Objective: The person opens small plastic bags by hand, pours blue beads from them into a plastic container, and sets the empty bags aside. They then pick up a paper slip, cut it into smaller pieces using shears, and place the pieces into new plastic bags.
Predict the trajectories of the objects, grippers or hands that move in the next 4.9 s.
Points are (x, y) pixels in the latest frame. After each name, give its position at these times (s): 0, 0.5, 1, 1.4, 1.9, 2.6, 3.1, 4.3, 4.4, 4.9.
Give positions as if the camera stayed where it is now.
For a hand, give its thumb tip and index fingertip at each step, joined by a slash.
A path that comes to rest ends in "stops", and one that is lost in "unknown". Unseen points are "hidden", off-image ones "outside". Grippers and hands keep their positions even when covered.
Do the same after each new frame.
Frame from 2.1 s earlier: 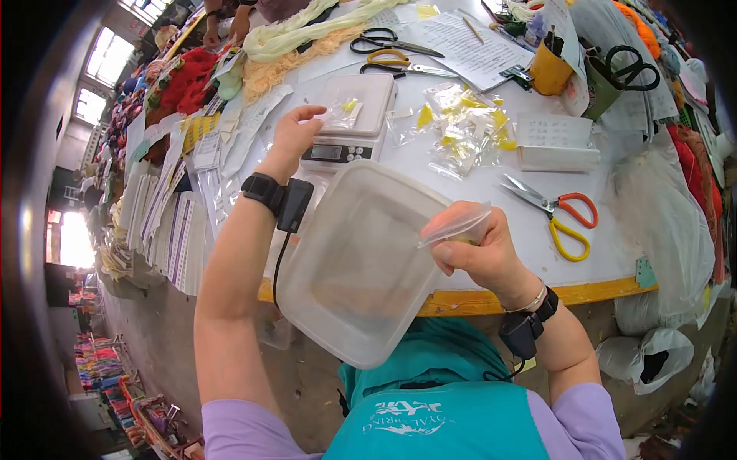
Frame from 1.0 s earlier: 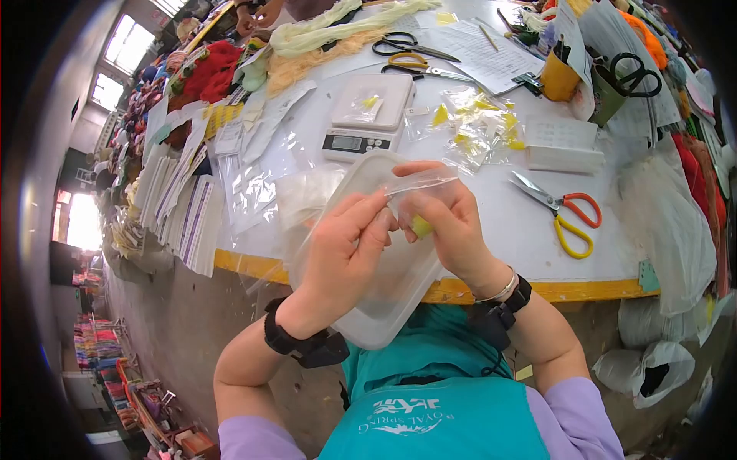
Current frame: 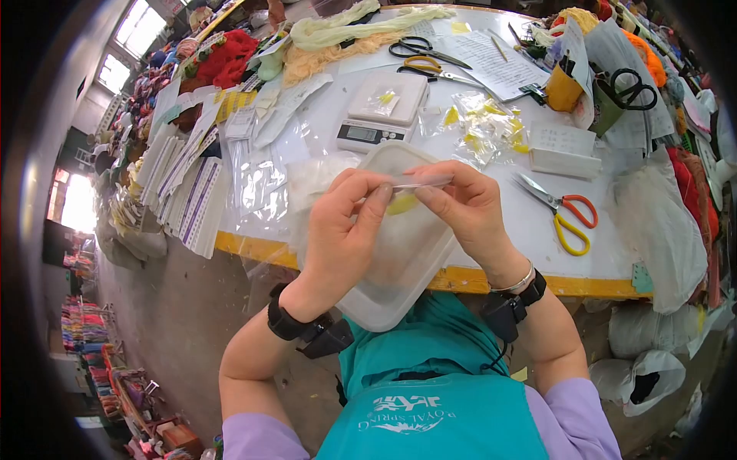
small zip bag full of yellow beads: (405, 198) (423, 240) (414, 267) (401, 278) (395, 281) (391, 287) (379, 287) (377, 287) (385, 280) (369, 216)
left hand: (387, 194)/(396, 186) (411, 222)/(408, 215) (403, 241)/(405, 229) (392, 249)/(392, 239) (388, 254)/(388, 244) (381, 260)/(383, 250) (375, 261)/(373, 254) (361, 281)/(357, 274) (366, 281)/(363, 273) (355, 224)/(358, 219)
right hand: (416, 193)/(413, 176) (427, 220)/(428, 210) (424, 243)/(423, 225) (413, 249)/(411, 240) (409, 254)/(408, 242) (406, 261)/(402, 247) (395, 260)/(396, 248) (395, 275)/(400, 264) (402, 268)/(404, 256) (403, 105)/(396, 103)

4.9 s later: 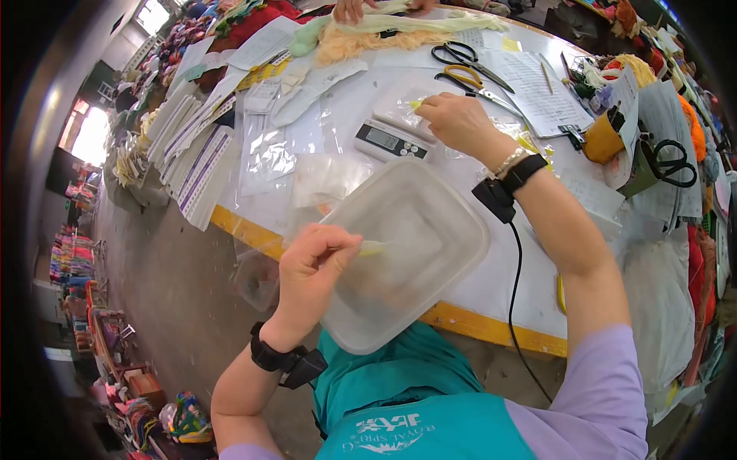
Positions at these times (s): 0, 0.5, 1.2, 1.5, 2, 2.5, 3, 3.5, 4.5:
small zip bag full of yellow beads: (368, 248) (357, 293) (332, 347) (332, 347) (332, 347) (332, 347) (332, 347) (332, 347) hidden
small labelled zip bag with a few yellow beads: (415, 105) (417, 110) (387, 274) (375, 281) (377, 305) (377, 303) (378, 311) (379, 315) (392, 342)
left hand: (352, 250)/(356, 246) (341, 312)/(343, 311) (358, 268)/(356, 240) (365, 273)/(367, 261) (371, 284)/(369, 277) (374, 288)/(374, 277) (374, 291)/(373, 282) (377, 299)/(374, 294) (394, 315)/(392, 309)
right hand: (434, 120)/(427, 116) (436, 102)/(435, 103) (424, 265)/(419, 259) (403, 276)/(397, 259) (392, 288)/(392, 282) (398, 290)/(396, 276) (397, 294)/(400, 286) (396, 300)/(398, 294) (415, 324)/(423, 320)

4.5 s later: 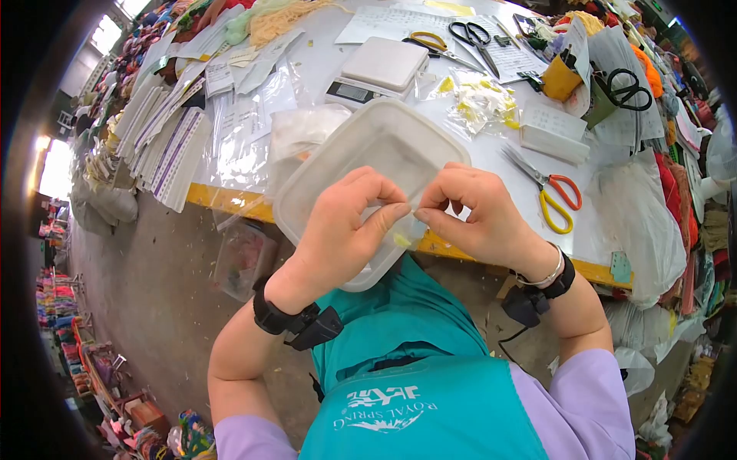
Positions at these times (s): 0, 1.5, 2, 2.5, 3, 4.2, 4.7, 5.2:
translucent plastic container: (371, 184) (290, 255) (212, 306) (236, 342) (237, 332) (408, 186) (420, 187) (416, 180)
small zip bag full of yellow beads: hidden (324, 291) (271, 332) (247, 264) (253, 267) stops
small labelled zip bag with a few yellow beads: (404, 232) hidden hidden hidden (225, 297) hidden hidden hidden
folded white paper slip with handwriting: (554, 133) hidden hidden hidden hidden (547, 134) (561, 143) (560, 148)
left hand: (399, 210)/(396, 206) (245, 318)/(239, 302) (209, 361)/(205, 355) (240, 373)/(241, 375) (242, 368)/(242, 368) (330, 218)/(329, 198) (341, 220)/(341, 199) (299, 204)/(304, 201)
right hand: (423, 215)/(429, 210) (303, 336)/(301, 328) (242, 351)/(236, 349) (208, 276)/(209, 274) (219, 290)/(220, 288) (565, 154)/(558, 141) (566, 167)/(561, 162) (570, 179)/(565, 163)

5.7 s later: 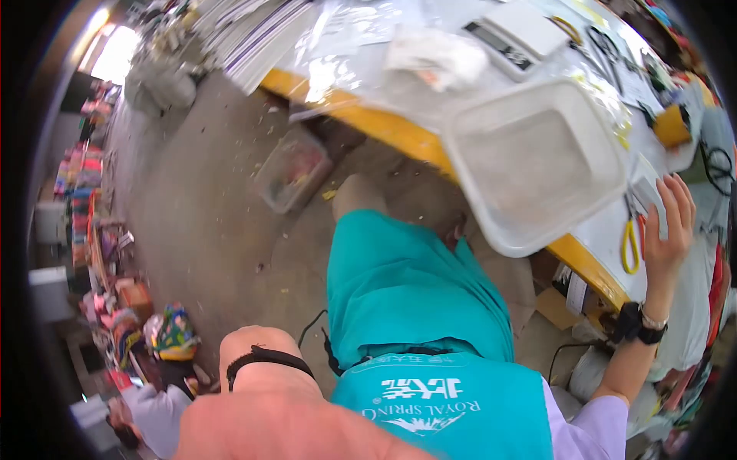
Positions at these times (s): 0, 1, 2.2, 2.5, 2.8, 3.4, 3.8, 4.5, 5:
plastic bag of light blue beads: hidden hidden hidden hidden hidden hidden (276, 199) (257, 211) (259, 229)
plastic bag of dark green beads: hidden hidden (272, 183) (296, 166) (296, 150) (285, 159) (277, 163) stops
plastic bag with a few black beads: hidden hidden hidden (276, 188) (276, 188) (276, 188) (287, 189) (291, 182) (284, 172)
right hand: (662, 207)/(663, 181) (254, 214)/(246, 206) (264, 182)/(274, 187) (287, 161)/(289, 165) (290, 150)/(294, 152) (285, 156)/(285, 150) (296, 193)/(297, 194) (293, 174)/(297, 175) (281, 161)/(283, 161)

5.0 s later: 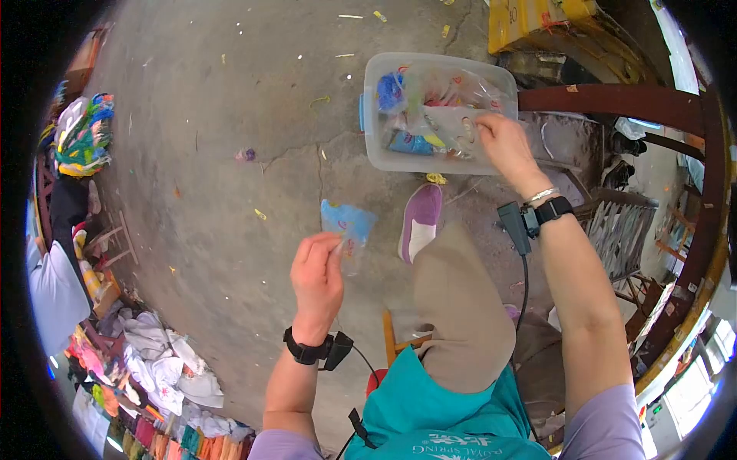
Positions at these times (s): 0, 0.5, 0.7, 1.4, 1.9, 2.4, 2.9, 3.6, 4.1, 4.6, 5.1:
plastic bag of light blue beads: (347, 231) (355, 218) (344, 217) (364, 228) (380, 239) (470, 345) outside outside outside outside outside
plastic bag with a few black beads: (451, 129) (442, 133) (424, 138) (409, 132) (394, 131) hidden hidden hidden hidden hidden hidden
left hand: (336, 248)/(339, 243) (332, 236)/(336, 229) (325, 243)/(329, 236) (340, 253)/(345, 248) (358, 262)/(361, 256) (445, 406)/(454, 388) outside outside outside outside outside
right hand: (481, 128)/(476, 122) (472, 155)/(463, 149) (455, 153)/(447, 150) (433, 143)/(424, 139) (420, 162)/(404, 154) (471, 314)/(481, 240) outside outside outside outside outside

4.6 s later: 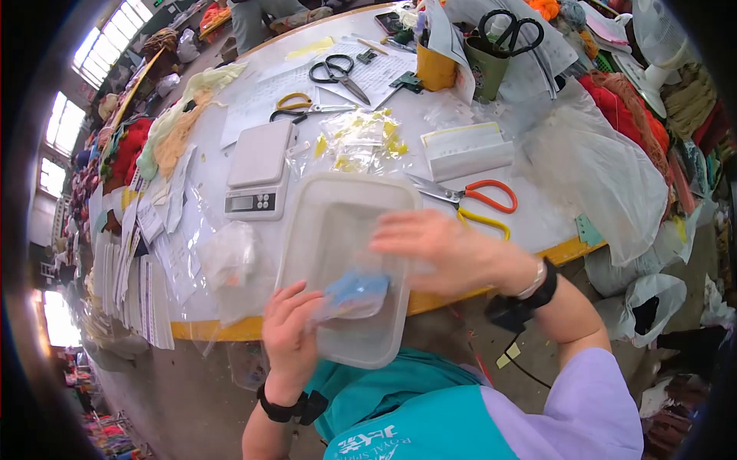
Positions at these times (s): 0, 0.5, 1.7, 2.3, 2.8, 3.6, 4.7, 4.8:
plastic bag of light blue beads: (351, 296) (331, 320) (331, 318) (333, 321) (333, 311) (335, 303) (343, 281) (340, 276)
left hand: (316, 317)/(321, 301) (306, 334)/(308, 321) (307, 331)/(306, 314) (306, 338)/(306, 320) (293, 314)/(300, 309) (282, 303)/(291, 298) (283, 317)/(283, 286) (281, 317)/(283, 285)
right hand: (413, 265)/(378, 247) (484, 178)/(483, 170) (486, 191)/(477, 171) (473, 205)/(478, 181) (468, 207)/(474, 181) (440, 219)/(439, 186) (360, 237)/(338, 234) (357, 231)/(336, 228)

